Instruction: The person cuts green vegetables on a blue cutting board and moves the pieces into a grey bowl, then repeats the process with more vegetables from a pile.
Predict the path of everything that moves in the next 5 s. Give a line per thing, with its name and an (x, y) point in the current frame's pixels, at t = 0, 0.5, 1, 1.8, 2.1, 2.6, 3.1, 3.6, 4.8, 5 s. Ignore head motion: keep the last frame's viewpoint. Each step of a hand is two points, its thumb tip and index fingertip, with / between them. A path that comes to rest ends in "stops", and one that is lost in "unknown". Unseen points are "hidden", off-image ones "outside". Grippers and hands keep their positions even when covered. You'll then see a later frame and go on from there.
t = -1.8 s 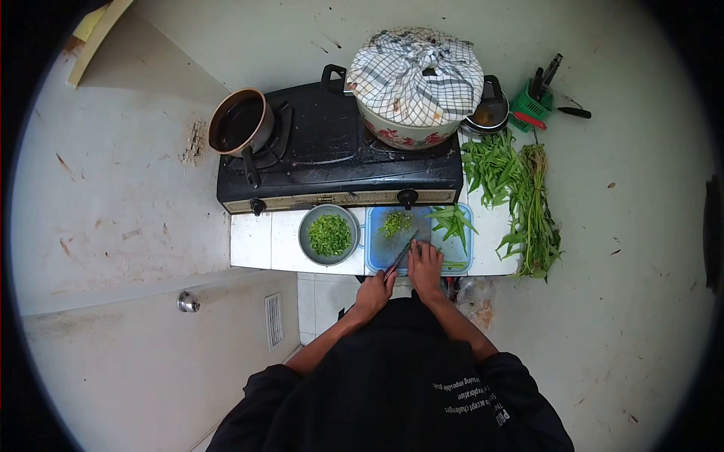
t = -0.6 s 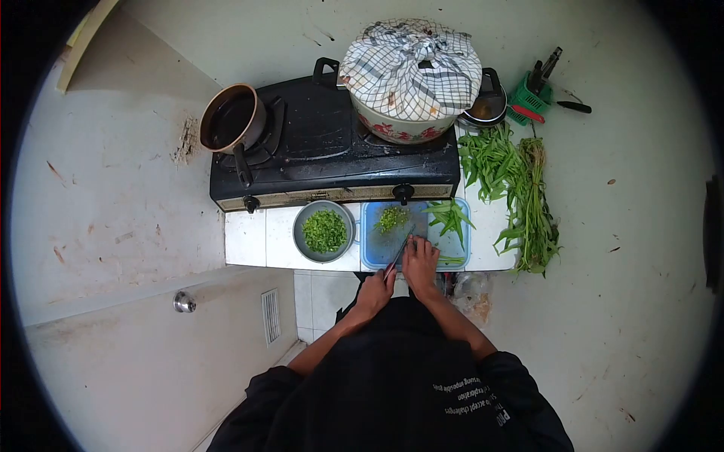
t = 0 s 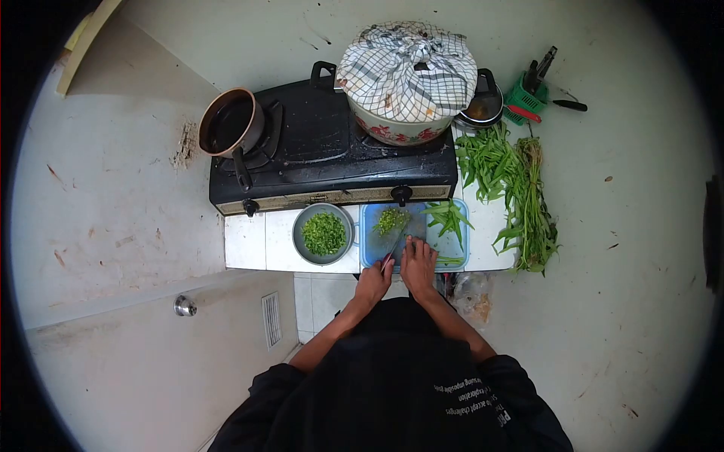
small bunch of green stems: (449, 260) (449, 260) (449, 260) (449, 260) (449, 260) (444, 256) (445, 244) (443, 255) (410, 231) (410, 230)
right hand: (405, 254)/(410, 238) (405, 255)/(411, 238) (402, 257)/(410, 238) (405, 257)/(412, 239) (413, 253)/(418, 239) (440, 261)/(444, 258) (447, 247)/(445, 242) (445, 262)/(443, 258) (411, 240)/(410, 229) (414, 244)/(410, 229)

